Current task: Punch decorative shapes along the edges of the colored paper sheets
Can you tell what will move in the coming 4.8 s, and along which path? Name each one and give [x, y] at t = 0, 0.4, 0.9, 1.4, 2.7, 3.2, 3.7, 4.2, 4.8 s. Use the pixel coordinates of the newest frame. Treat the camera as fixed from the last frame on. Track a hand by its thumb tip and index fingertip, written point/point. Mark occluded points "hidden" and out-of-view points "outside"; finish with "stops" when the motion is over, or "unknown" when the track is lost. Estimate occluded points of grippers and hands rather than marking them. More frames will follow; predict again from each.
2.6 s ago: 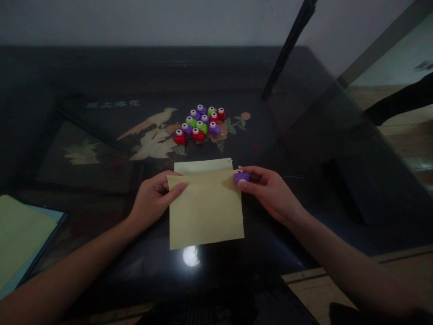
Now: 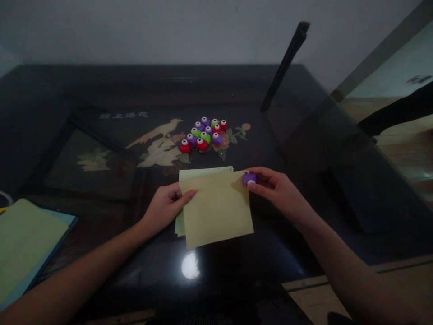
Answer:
yellow paper sheet: [216, 208] [217, 206] [209, 203] [212, 225] [213, 228] [211, 211] [208, 202] stops
purple craft punch: [249, 180] [256, 175] [268, 169] [258, 182] [262, 169] [266, 135] [247, 127] [251, 126] [252, 125]
left hand: [196, 193]/[196, 197] [198, 192]/[197, 195] [189, 186]/[189, 187] [194, 203]/[198, 202] [197, 201]/[199, 205] [193, 192]/[191, 196] [187, 183]/[183, 191] [187, 183]/[182, 192] [189, 185]/[186, 193]
right hand: [244, 187]/[242, 174] [254, 174]/[247, 170] [274, 155]/[256, 172] [256, 177]/[254, 186] [263, 161]/[256, 172] [270, 127]/[261, 131] [248, 122]/[245, 125] [247, 129]/[247, 123] [258, 121]/[262, 113]

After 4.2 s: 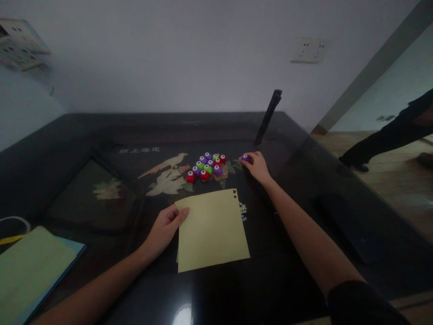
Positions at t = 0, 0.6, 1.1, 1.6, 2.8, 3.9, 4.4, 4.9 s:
yellow paper sheet: [212, 227] [211, 229] [217, 231] [222, 237] [276, 211] [278, 216] stops
left hand: [192, 209]/[186, 219] [194, 211]/[190, 219] [196, 217]/[187, 224] [195, 224]/[196, 229] [194, 216]/[200, 216] [195, 218]/[202, 219] [194, 220]/[203, 219] [192, 216]/[191, 195]
right hand: [243, 161]/[243, 156] [251, 156]/[254, 149] [243, 213]/[240, 206] [242, 217]/[241, 221] [288, 201]/[287, 196] [288, 205]/[287, 191] [287, 205]/[288, 188] [286, 202]/[283, 194]

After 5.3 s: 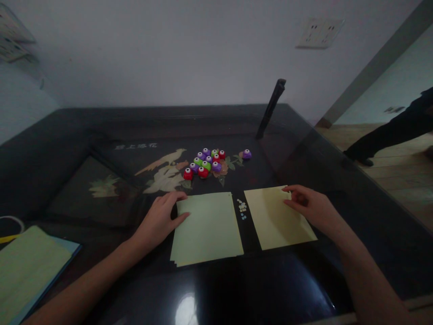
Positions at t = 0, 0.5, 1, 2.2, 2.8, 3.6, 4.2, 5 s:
purple craft punch: [216, 167] [216, 167] [216, 167] [251, 192] [247, 202] stops
left hand: [186, 211]/[187, 199] [187, 204]/[183, 206] [189, 209]/[177, 220] [186, 207]/[191, 207] [191, 213]/[182, 223] [191, 216]/[181, 226] [192, 215]/[188, 222] [191, 215]/[187, 223]
right hand: [284, 201]/[282, 193] [283, 196]/[281, 193] [249, 191]/[247, 193] [244, 201]/[241, 186] [245, 213]/[240, 193] [242, 211]/[242, 200] stops

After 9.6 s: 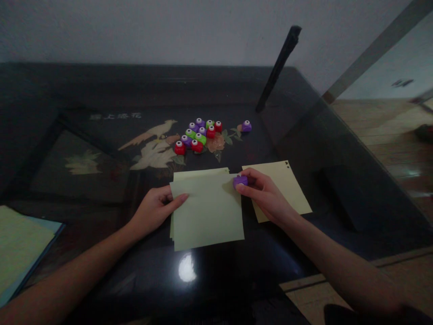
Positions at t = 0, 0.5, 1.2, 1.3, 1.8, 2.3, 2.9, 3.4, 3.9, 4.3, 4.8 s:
pale green paper sheet: [208, 210] [209, 210] [215, 211] [216, 212] [215, 210] [205, 215] [204, 248] [202, 251] [199, 247] [201, 245] [206, 237]
purple craft punch: [240, 182] [241, 183] [244, 181] [243, 181] [244, 178] [250, 171] [250, 171] [243, 166] [244, 162] [251, 149] [247, 133]
left hand: [187, 196]/[185, 204] [187, 197]/[184, 204] [188, 199]/[187, 204] [189, 199]/[187, 205] [189, 197]/[187, 202] [183, 195]/[170, 207] [190, 212]/[198, 212] [193, 212]/[201, 212] [192, 211]/[198, 211] [193, 211]/[198, 216] [188, 209]/[190, 215]
right hand: [234, 188]/[238, 180] [234, 187]/[238, 180] [237, 186]/[240, 178] [238, 187]/[239, 179] [242, 183]/[239, 174] [253, 166]/[243, 172] [256, 161]/[242, 172] [249, 156]/[237, 164] [251, 150]/[239, 160] [252, 146]/[249, 140] [246, 130]/[249, 134]

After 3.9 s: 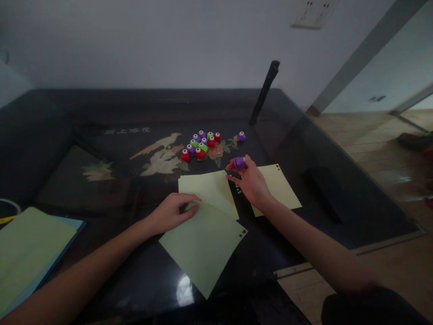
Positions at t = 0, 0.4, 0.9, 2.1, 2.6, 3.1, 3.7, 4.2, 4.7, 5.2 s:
pale green paper sheet: [204, 242] [205, 241] [210, 233] [230, 210] [278, 185] [272, 186] stops
purple craft punch: [240, 163] [245, 153] [242, 142] stops
pale green paper sheet: [206, 193] [206, 193] [206, 193] [206, 193] [206, 193] [206, 193] [206, 193] [206, 193] [206, 193] [200, 200]
left hand: [198, 207]/[202, 208] [198, 207]/[202, 212] [196, 202]/[196, 209] [205, 195]/[202, 196] [259, 212]/[266, 206] [258, 216]/[263, 206] [260, 214]/[261, 207] [250, 201]/[256, 192] [187, 195]/[183, 174] [186, 193]/[186, 175]
right hand: [245, 154]/[236, 163] [246, 150]/[243, 146] [241, 139]/[243, 143] [250, 190]/[252, 191] [288, 174]/[289, 174] [283, 177]/[283, 172] [283, 178]/[281, 169] [281, 177]/[279, 172] [279, 174]/[277, 173] [247, 169]/[244, 171]

